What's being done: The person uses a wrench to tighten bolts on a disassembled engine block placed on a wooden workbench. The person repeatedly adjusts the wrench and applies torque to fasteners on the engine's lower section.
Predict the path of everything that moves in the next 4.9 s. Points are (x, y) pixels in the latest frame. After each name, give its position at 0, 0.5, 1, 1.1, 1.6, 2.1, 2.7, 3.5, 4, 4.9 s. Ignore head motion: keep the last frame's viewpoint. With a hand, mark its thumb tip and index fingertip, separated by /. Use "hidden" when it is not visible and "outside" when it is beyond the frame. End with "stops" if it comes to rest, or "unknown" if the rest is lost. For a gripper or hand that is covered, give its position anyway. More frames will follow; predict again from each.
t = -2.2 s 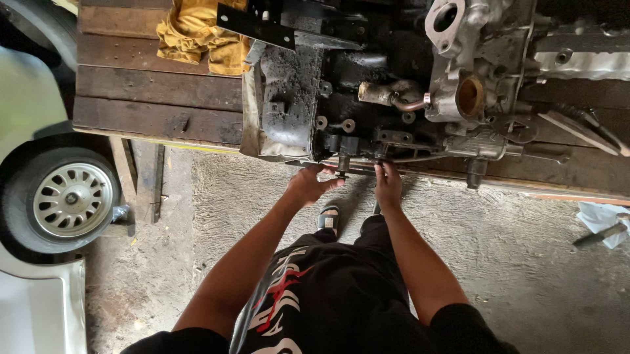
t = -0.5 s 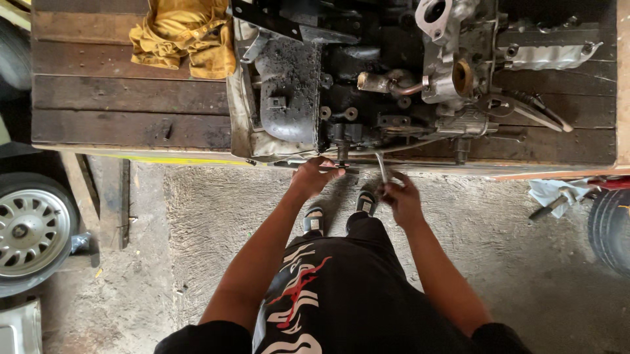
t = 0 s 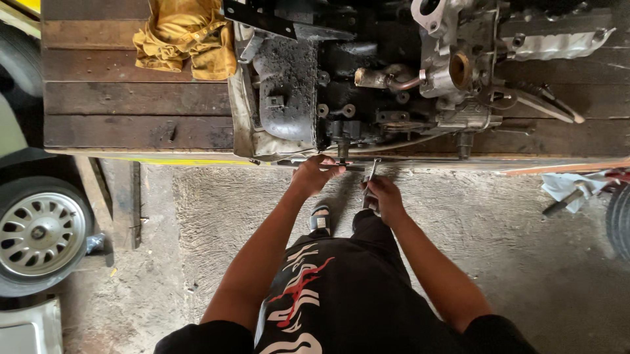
silver combination wrench: (370, 181) (360, 164) (357, 159) (357, 159) (374, 152) (383, 149) (393, 163) (362, 155) (361, 154) (382, 149)
right hand: (371, 183)/(368, 181) (360, 167)/(358, 164) (360, 163)/(358, 160) (359, 161)/(357, 158) (371, 153)/(374, 149) (384, 151)/(390, 148) (399, 165)/(400, 162) (362, 158)/(359, 156) (360, 154)/(359, 151) (379, 152)/(386, 147)

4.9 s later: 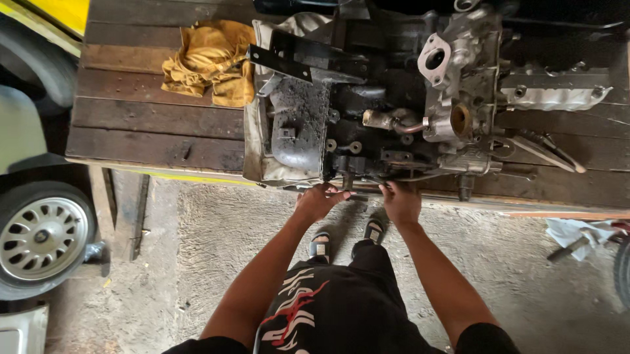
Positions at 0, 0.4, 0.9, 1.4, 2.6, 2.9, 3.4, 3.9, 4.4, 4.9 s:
silver combination wrench: (384, 184) (384, 185) (376, 189) (390, 199) (360, 190) (360, 189) (360, 188) (391, 185) stops
right hand: (381, 187)/(388, 183) (379, 185)/(384, 181) (375, 193)/(376, 186) (399, 203)/(400, 202) (362, 194)/(357, 192) (360, 190)/(358, 187) (358, 188)/(355, 185) (386, 185)/(394, 181) (379, 187)/(381, 183) (397, 188)/(399, 186)

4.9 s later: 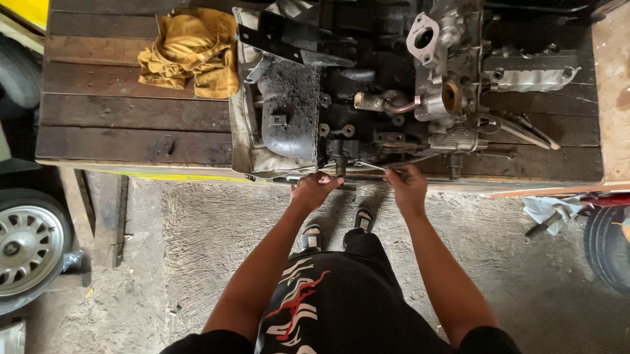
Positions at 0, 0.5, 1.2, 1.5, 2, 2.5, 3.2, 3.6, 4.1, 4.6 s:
silver combination wrench: (381, 169) (373, 198) (354, 178) (352, 175) (353, 175) (368, 170) (376, 169) (371, 167) (401, 184) (363, 184)
right hand: (388, 172)/(390, 170) (374, 203)/(369, 197) (355, 182)/(352, 180) (355, 181)/(352, 179) (352, 177)/(349, 176) (365, 171)/(370, 168) (373, 171)/(377, 167) (361, 165)/(364, 166) (399, 195)/(399, 187) (365, 186)/(360, 183)

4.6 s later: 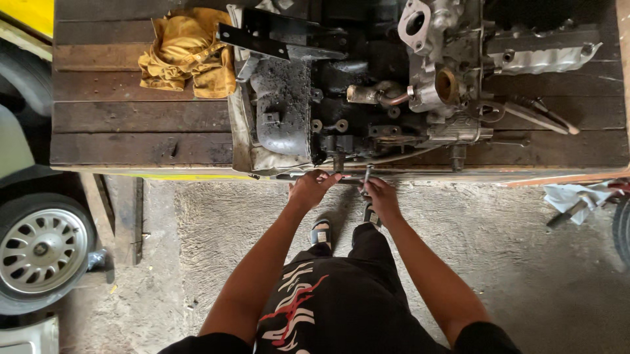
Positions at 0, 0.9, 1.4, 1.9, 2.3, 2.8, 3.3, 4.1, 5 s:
silver combination wrench: (366, 182) (365, 165) (382, 165) (377, 164) (369, 172) (382, 185) (374, 192) (355, 172) (376, 165)
right hand: (367, 184)/(362, 181) (365, 167)/(368, 164) (374, 167)/(382, 162) (370, 167)/(372, 163) (361, 174)/(363, 168) (385, 188)/(387, 187) (377, 193)/(372, 190) (355, 175)/(353, 173) (370, 165)/(375, 162)

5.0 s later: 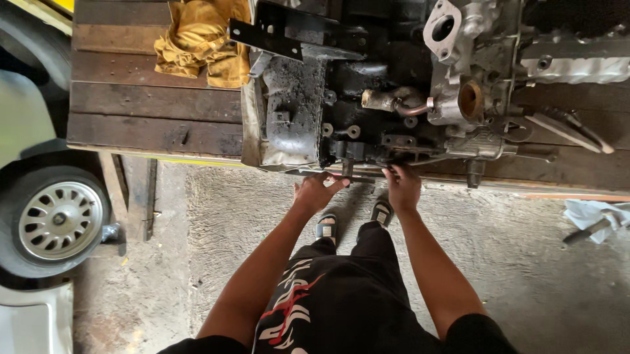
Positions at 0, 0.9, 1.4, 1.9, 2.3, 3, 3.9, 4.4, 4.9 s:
silver combination wrench: (391, 170) (385, 177) (393, 187) (375, 194) (369, 177) (372, 176) (400, 172) (382, 177) (395, 196)
right hand: (384, 170)/(390, 166) (376, 177)/(380, 176) (406, 189)/(406, 189) (378, 195)/(374, 191) (371, 181)/(369, 178) (372, 177)/(371, 174) (392, 172)/(397, 167) (375, 179)/(377, 175) (400, 209)/(401, 196)

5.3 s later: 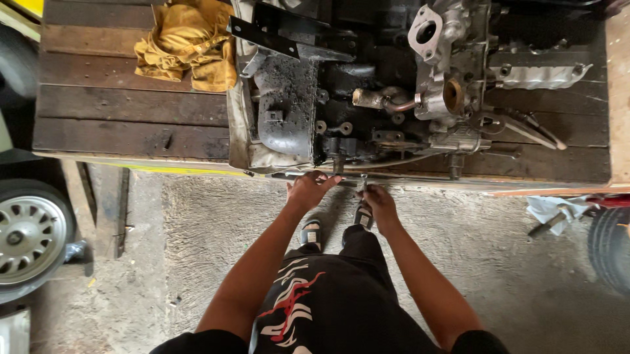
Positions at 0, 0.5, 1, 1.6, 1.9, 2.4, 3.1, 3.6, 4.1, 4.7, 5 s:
silver combination wrench: (362, 192) (359, 178) (361, 176) (368, 172) (382, 172) (371, 176) (376, 172) (383, 175) (362, 199) (352, 184) (346, 179)
right hand: (366, 193)/(364, 189) (361, 184)/(363, 179) (359, 177)/(362, 173) (367, 172)/(369, 168) (378, 173)/(382, 169) (365, 176)/(368, 172) (373, 174)/(375, 170) (387, 177)/(387, 174) (368, 206)/(364, 198) (351, 189)/(350, 184) (345, 184)/(345, 180)

